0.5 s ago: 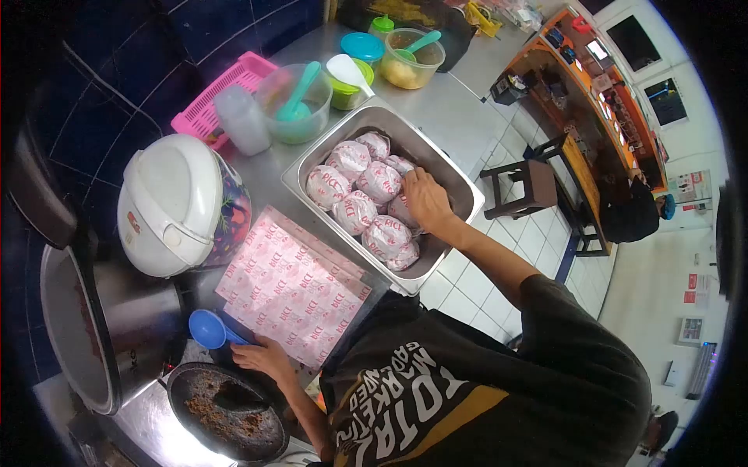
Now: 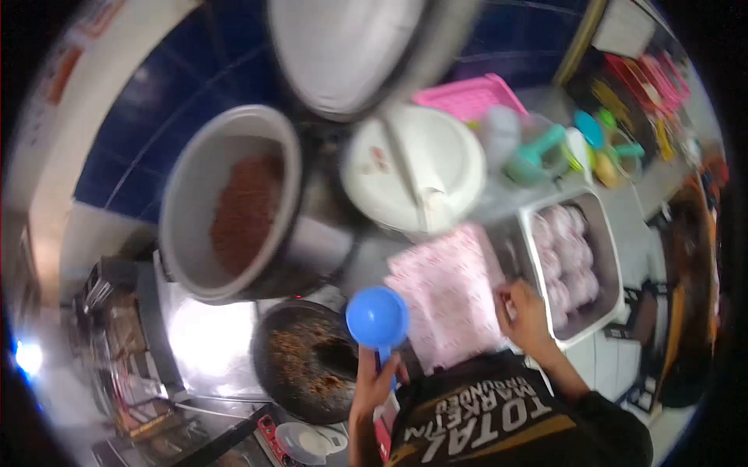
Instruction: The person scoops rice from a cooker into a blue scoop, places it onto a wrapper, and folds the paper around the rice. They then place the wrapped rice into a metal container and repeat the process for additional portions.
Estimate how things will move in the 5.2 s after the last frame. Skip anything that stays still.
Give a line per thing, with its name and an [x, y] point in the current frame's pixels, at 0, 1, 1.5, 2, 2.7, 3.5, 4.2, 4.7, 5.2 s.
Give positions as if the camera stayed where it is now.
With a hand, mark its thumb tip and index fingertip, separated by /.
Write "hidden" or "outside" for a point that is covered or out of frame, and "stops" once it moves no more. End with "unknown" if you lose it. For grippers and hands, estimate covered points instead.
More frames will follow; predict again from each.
blue plastic scoop: [378, 320] [234, 220] [249, 230] [273, 226] [266, 193] [278, 204] [287, 198] [232, 178] [363, 331]
portion of red rice: hidden hidden hidden hidden hidden hidden [311, 204] [245, 168] [373, 304]
left hand: [378, 355]/[365, 334] [210, 237]/[215, 215] [226, 256]/[230, 228] [259, 261]/[261, 241] [253, 225]/[256, 199] [272, 247]/[270, 235] [281, 225]/[280, 225] [218, 203]/[231, 209] [354, 360]/[371, 347]
right hand: [502, 296]/[502, 291] [300, 256]/[314, 191] [299, 256]/[316, 193] [303, 255]/[327, 200] [304, 257]/[325, 203] [302, 259]/[319, 200] [307, 265]/[317, 200] [352, 275]/[354, 243] [479, 342]/[481, 327]

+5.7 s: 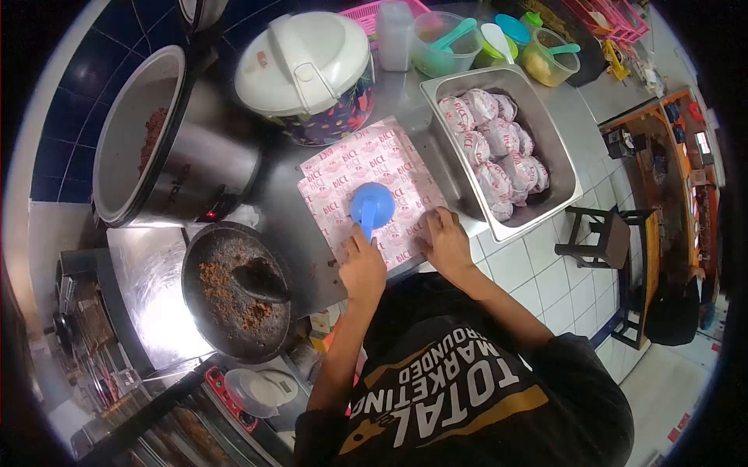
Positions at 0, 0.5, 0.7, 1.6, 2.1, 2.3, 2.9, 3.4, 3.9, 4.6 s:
blue plastic scoop: [372, 207] [373, 208] [372, 209] [294, 222] stops
pink printed wrapper sheet: [369, 193] [369, 193] [369, 193] [369, 193] [369, 193] [369, 193] [370, 211] stops
left hand: [369, 242]/[353, 225] [371, 239]/[353, 224] [374, 240]/[356, 224] [304, 249]/[303, 252] [367, 279]/[363, 271] [370, 277]/[369, 274] [367, 274]/[364, 275] [369, 267]/[367, 267] [370, 267]/[364, 268] [432, 225]/[428, 228]
right hand: [422, 240]/[430, 217] [430, 232]/[438, 208] [434, 228]/[439, 211] [389, 277]/[379, 261] [386, 269]/[383, 264] [387, 269]/[383, 262] [406, 266]/[403, 254] [399, 258]/[399, 252] [421, 237]/[428, 211] [438, 229]/[430, 221]

